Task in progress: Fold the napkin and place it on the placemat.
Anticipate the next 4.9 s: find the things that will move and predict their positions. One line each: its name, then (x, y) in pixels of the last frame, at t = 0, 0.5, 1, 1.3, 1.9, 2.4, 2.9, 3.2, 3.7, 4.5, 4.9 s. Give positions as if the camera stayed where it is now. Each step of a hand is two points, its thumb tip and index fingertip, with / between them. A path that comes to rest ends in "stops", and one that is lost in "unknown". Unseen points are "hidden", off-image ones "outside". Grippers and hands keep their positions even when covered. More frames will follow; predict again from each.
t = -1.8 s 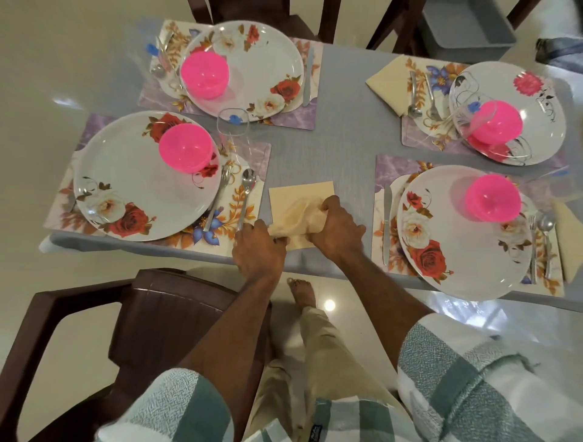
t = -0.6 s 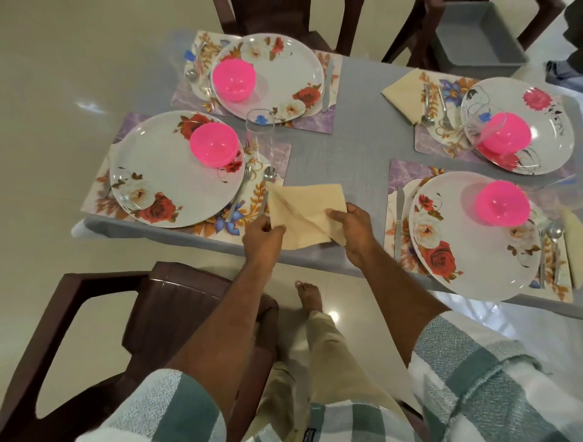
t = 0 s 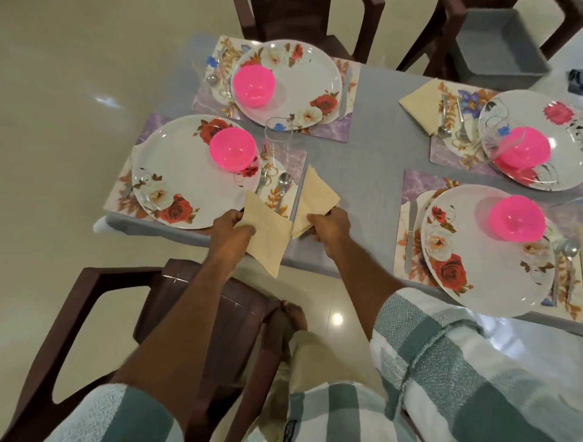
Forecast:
cream paper napkin: (315, 198) (310, 201) (302, 197) (309, 204) stops
cream paper napkin: (266, 233) (267, 224) (263, 230) (233, 255) outside outside outside outside outside (3, 73) (124, 22)
left hand: (250, 227)/(250, 220) (251, 220)/(251, 215) (248, 225)/(247, 218) (227, 240)/(227, 236) (57, 416)/(55, 412) outside outside outside outside (49, 65)/(53, 61) (158, 24)/(168, 25)
right hand: (308, 217)/(317, 213) (306, 214)/(316, 191) (298, 215)/(313, 188) (283, 220)/(290, 196) (158, 358)/(162, 327) (71, 418)/(82, 377) outside outside outside (98, 134)/(97, 133) (151, 54)/(162, 56)

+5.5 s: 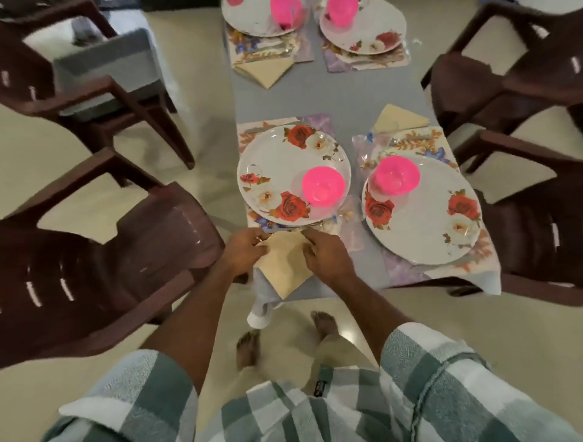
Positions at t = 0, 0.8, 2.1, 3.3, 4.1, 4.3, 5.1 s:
cream paper napkin: (285, 262) (234, 273) (304, 297) (326, 276) (333, 274) (336, 274) (302, 254)
left hand: (267, 250)/(268, 242) (239, 250)/(245, 249) (292, 271)/(286, 272) (300, 264)/(297, 262) (313, 269)/(312, 260) (304, 266)/(301, 260) (275, 251)/(275, 251)
right hand: (306, 247)/(302, 233) (271, 287)/(268, 279) (338, 281)/(351, 275) (335, 274)/(342, 268) (327, 274)/(347, 251) (331, 276)/(360, 252) (334, 245)/(335, 245)

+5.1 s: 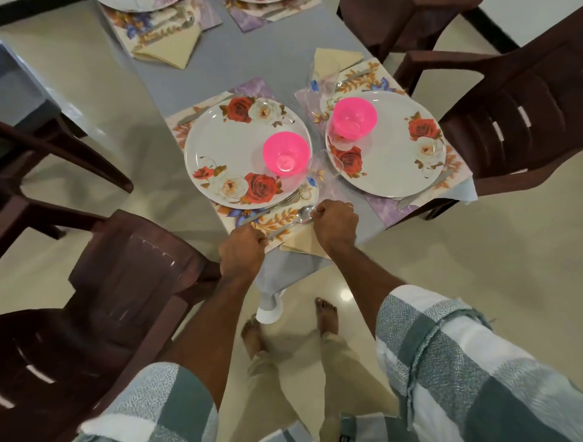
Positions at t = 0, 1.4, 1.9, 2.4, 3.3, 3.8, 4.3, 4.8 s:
steel fork: (271, 209) (277, 219) stops
steel table knife: (202, 109) (202, 109) (202, 109) (202, 109) (218, 103) stops
left hand: (262, 238)/(262, 238) (248, 238)/(254, 232) (239, 210)/(238, 207) (186, 137)/(191, 139) (189, 107)/(192, 112) (205, 100)/(206, 104) (252, 139)/(251, 140) (258, 149)/(256, 147)
right hand: (319, 209)/(320, 209) (299, 227)/(296, 215) (279, 216)/(277, 206) (254, 144)/(247, 133) (240, 101)/(239, 96) (286, 105)/(282, 105) (308, 138)/(312, 129) (321, 126)/(321, 124)

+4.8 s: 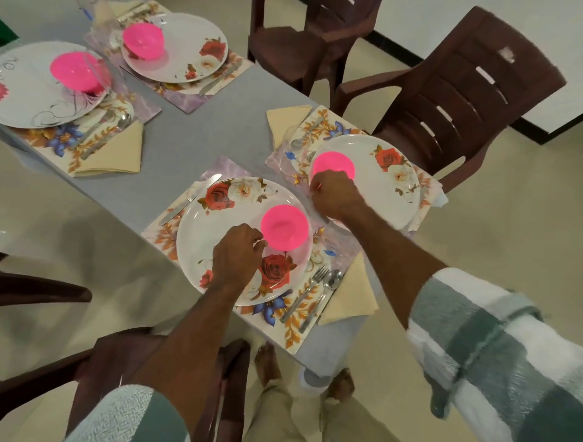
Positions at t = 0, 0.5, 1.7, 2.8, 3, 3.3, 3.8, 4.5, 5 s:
clear drinking glass: (335, 242) (336, 243) hidden (319, 256) stops
steel table knife: hidden hidden hidden (418, 211) (415, 212) (414, 213) (406, 219) (412, 215) (414, 215)
left hand: (264, 239)/(259, 235) (287, 250)/(281, 247) (380, 202)/(379, 201) (413, 208)/(414, 212) (419, 221)/(421, 225) (452, 234)/(454, 237) (456, 239)/(452, 239) (438, 225)/(424, 231) (436, 224)/(426, 229)
right hand: (316, 196)/(313, 192) (330, 259)/(344, 220) (413, 228)/(413, 215) (433, 177)/(426, 181) (436, 191)/(432, 190) (434, 191)/(434, 190) (427, 192)/(426, 202) (424, 193)/(419, 201) (427, 192)/(421, 198)

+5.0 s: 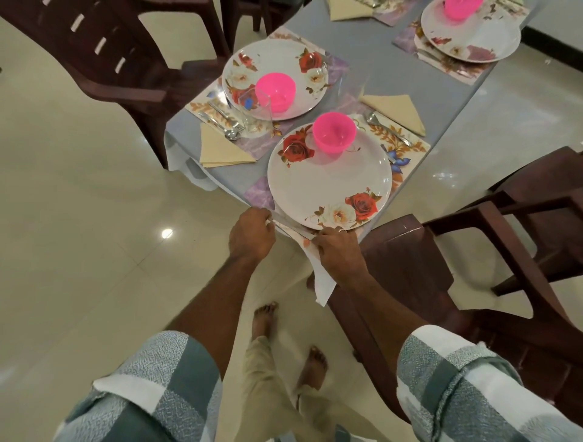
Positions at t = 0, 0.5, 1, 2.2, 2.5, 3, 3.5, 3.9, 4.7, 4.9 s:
steel spoon: (385, 128) (385, 128) (385, 128) (385, 128) (377, 121) (377, 117) (382, 123) stops
steel fork: (373, 132) (373, 132) (373, 132) (373, 132) (373, 132) (373, 132) (378, 128) (379, 118) (378, 112) (379, 112)
left hand: (271, 221)/(268, 214) (297, 161)/(294, 159) (305, 135)/(308, 141) (319, 97)/(318, 99) (335, 96)/(332, 98) (338, 100)/(335, 102) (348, 106)/(347, 107) (349, 105)/(349, 108) (345, 109)/(345, 112) (344, 115)/(344, 118)
right hand: (321, 244)/(315, 240) (345, 169)/(347, 161) (332, 144)/(348, 132) (346, 108)/(364, 90) (391, 126)/(387, 120) (395, 132)/(387, 125) (389, 150)/(384, 153) (395, 146)/(391, 148) (393, 148)/(391, 144) (388, 147)/(392, 142)

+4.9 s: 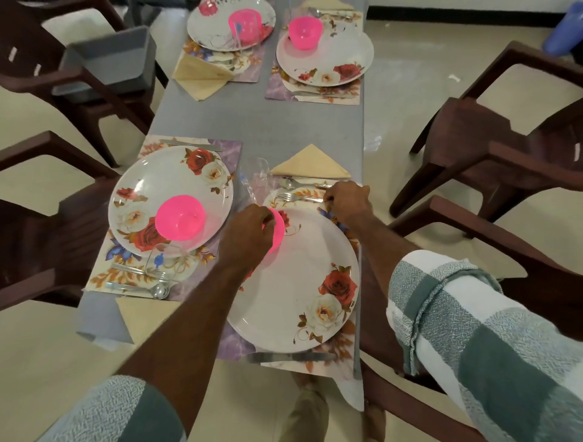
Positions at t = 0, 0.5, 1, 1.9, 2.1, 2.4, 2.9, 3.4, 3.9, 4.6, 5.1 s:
steel fork: (302, 198) (353, 243) (481, 356) hidden hidden hidden hidden hidden hidden hidden hidden
left hand: (270, 219)/(271, 219) (346, 225)/(343, 229) outside outside outside outside outside outside outside outside outside
right hand: (326, 211)/(326, 202) (413, 231)/(398, 231) outside outside outside outside outside outside outside outside outside

